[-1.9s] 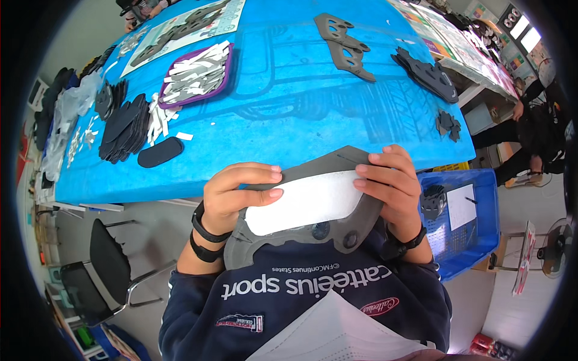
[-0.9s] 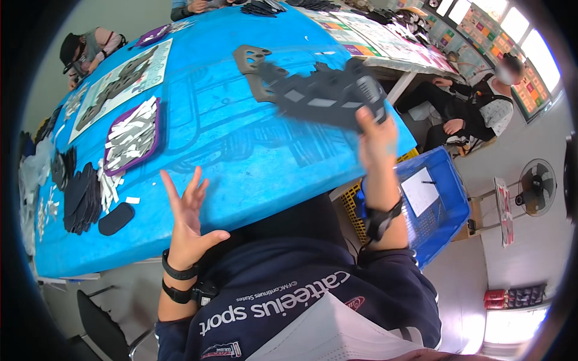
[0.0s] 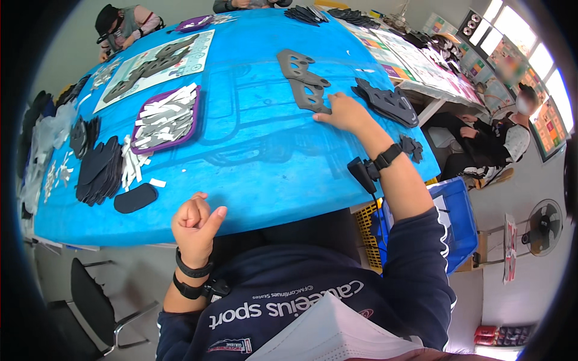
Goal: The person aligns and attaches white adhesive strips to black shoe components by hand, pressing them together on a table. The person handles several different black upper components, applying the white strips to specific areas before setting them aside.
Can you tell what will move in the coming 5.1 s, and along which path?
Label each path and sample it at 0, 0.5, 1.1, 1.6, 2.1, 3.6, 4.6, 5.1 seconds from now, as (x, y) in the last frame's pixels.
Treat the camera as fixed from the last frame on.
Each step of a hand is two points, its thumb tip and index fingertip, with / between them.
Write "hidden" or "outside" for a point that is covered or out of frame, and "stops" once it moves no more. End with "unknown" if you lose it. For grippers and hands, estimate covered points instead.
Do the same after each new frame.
black shoe upper with cutouts: (310, 95) (326, 68) (330, 69) (328, 87) (360, 108) (313, 114) (305, 117) (311, 115)
black shoe upper with cutouts: (296, 66) (296, 66) (296, 66) (296, 66) (310, 96) (301, 88) stops
left hand: (228, 216)/(198, 216) (227, 213)/(207, 188) (288, 101)/(286, 82) (302, 79)/(301, 84) (310, 73)/(309, 78) (97, 183)/(118, 171) (180, 162)/(174, 158) (177, 132)/(178, 124)
right hand: (319, 118)/(331, 101) (352, 62)/(356, 59) (362, 50)/(363, 51) (344, 74)/(340, 76) (372, 86)/(372, 76) (364, 150)/(369, 144) (352, 149)/(356, 143) (353, 148)/(356, 142)

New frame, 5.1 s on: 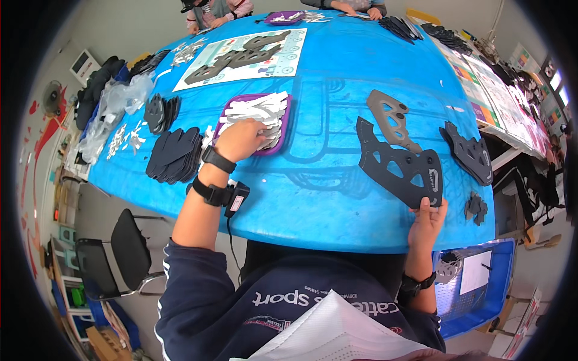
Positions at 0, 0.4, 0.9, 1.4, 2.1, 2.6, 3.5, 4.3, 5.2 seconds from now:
black shoe upper with cutouts: (397, 168) (401, 167) (400, 162) (407, 182) (412, 183) (409, 181) (401, 183) (357, 209) (359, 209)
left hand: (262, 139)/(264, 130) (258, 137)/(260, 134) (248, 132)/(245, 128) (232, 124)/(231, 119) (258, 146)/(258, 139) (246, 153)/(247, 146) (316, 237)/(323, 205) (310, 229)/(301, 225) (312, 227)/(301, 221)
right hand: (426, 199)/(431, 193) (427, 198)/(433, 192) (425, 195)/(434, 186) (410, 196)/(414, 191) (415, 197)/(418, 193) (415, 196)/(417, 192) (435, 212)/(452, 200) (384, 220)/(400, 202) (382, 233)/(406, 220)

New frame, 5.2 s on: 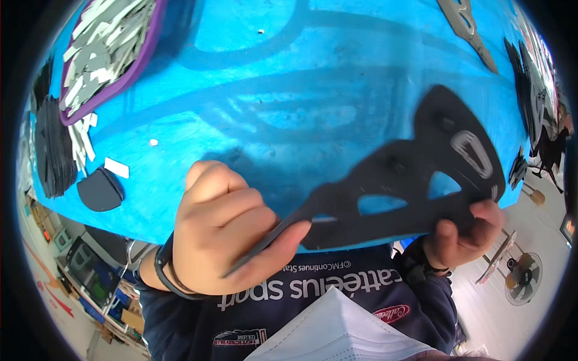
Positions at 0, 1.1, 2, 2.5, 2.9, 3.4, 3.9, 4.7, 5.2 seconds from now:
black shoe upper with cutouts: (397, 185) (490, 104) (510, 114) (498, 119) (479, 145) (317, 210) (313, 204) (300, 197) (305, 199)
long white strip: hidden hidden (348, 208) (352, 200) (341, 242) (341, 242) (341, 242) (341, 242) (301, 219)
left hand: (292, 232)/(265, 237) outside (317, 226)/(318, 211) (320, 233)/(352, 209) (311, 291)/(319, 219) (253, 249)/(231, 235) (251, 232)/(229, 220) (245, 220)/(227, 213) (252, 218)/(232, 210)
right hand: (428, 228)/(468, 211) (498, 179)/(505, 160) (505, 185)/(514, 162) (500, 188)/(511, 164) (494, 227)/(524, 198) (413, 214)/(421, 214) (397, 202)/(415, 212) (398, 198)/(417, 210) (399, 215)/(420, 212)

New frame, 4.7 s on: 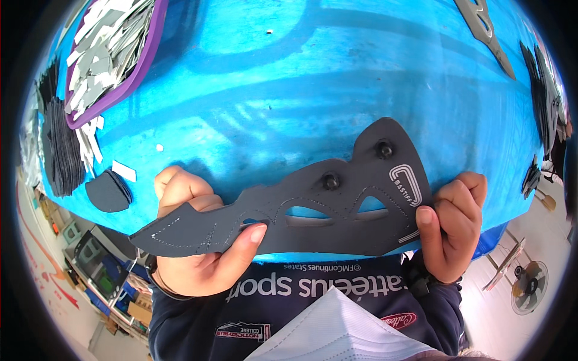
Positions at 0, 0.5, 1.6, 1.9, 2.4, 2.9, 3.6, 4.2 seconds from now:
black shoe upper with cutouts: (312, 206) (317, 209) (339, 329) (352, 301) (358, 186) (322, 183) (314, 193) (310, 179)
long white strip: (307, 219) (311, 226) (333, 343) (348, 324) (375, 223) (335, 204) (388, 216) hidden
oval pad, black on one side and white on the other: (108, 191) (108, 191) (108, 191) (108, 191) (111, 183) (80, 314) (313, 246) (330, 219)
left hand: (255, 227)/(237, 221) (262, 227)/(242, 219) (284, 341)/(276, 324) (242, 335)/(179, 271) (129, 195)/(103, 164) unknown
right hand: (412, 208)/(431, 220) (412, 227)/(434, 224) (429, 329)/(449, 312) (460, 287)/(481, 247) (310, 256)/(301, 238) (364, 228)/(438, 161) (384, 254)/(394, 250) (384, 239)/(396, 228)

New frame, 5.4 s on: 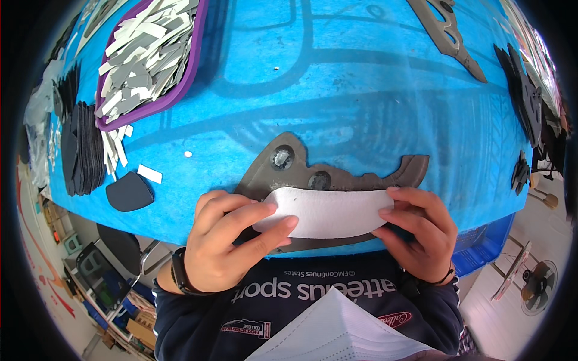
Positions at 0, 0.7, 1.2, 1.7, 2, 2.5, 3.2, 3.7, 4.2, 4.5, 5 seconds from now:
black shoe upper with cutouts: (312, 182) (316, 181) (307, 170) (305, 185) (467, 104) (498, 144) (524, 98) (529, 104) stops
black shoe upper with cutouts: (443, 29) (443, 29) (443, 29) (443, 29) (443, 29) (443, 29) (441, 115) (338, 241) (470, 109) (455, 111) (470, 121)
black shoe upper with cutouts: (102, 11) (102, 11) (102, 11) (102, 11) (102, 11) (102, 11) (102, 11) (102, 11) (102, 11) (102, 11) (114, 5)
oval pad, black on one side and white on the other: (327, 213) (325, 210) (320, 205) (318, 232) hidden hidden hidden hidden hidden hidden hidden
left hand: (276, 243)/(289, 224) (289, 258)/(289, 222) (292, 227)/(313, 200) (251, 241)/(275, 228) outside/(98, 334) (458, 230)/(477, 184) (402, 217)/(418, 169) (229, 303)/(194, 290) (109, 140)/(61, 81) unknown
right hand: (377, 231)/(387, 216) (374, 229)/(381, 212) (346, 226)/(333, 199) (341, 250)/(343, 229) (432, 256)/(449, 246) (528, 234)/(545, 196) (525, 136)/(558, 132) (424, 239)/(425, 214) (484, 180)/(495, 159) (475, 175)/(483, 153) (478, 185)/(484, 171)

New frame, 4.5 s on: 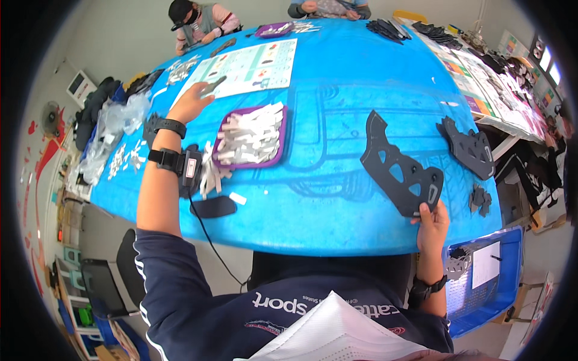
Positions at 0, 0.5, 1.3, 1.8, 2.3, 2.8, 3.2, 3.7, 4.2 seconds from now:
black shoe upper with cutouts: (399, 173) (415, 177) (406, 180) (402, 173) (415, 191) (382, 140) (394, 150) (386, 143) (396, 164)
black shoe upper with cutouts: (210, 87) (206, 89) (208, 95) (212, 31) (347, 142) (360, 230) (341, 269) (342, 265) (279, 200)
left hand: (213, 96)/(206, 85) (210, 97)/(203, 88) (219, 99)/(211, 99) (183, 38)/(190, 39) (270, 152)/(276, 138) (288, 239)/(297, 224) (294, 276)/(289, 265) (285, 271)/(287, 267) (317, 256)/(327, 271)
right hand: (422, 205)/(425, 191) (429, 212)/(432, 203) (426, 213)/(430, 201) (424, 207)/(426, 195) (422, 198)/(424, 185) stops

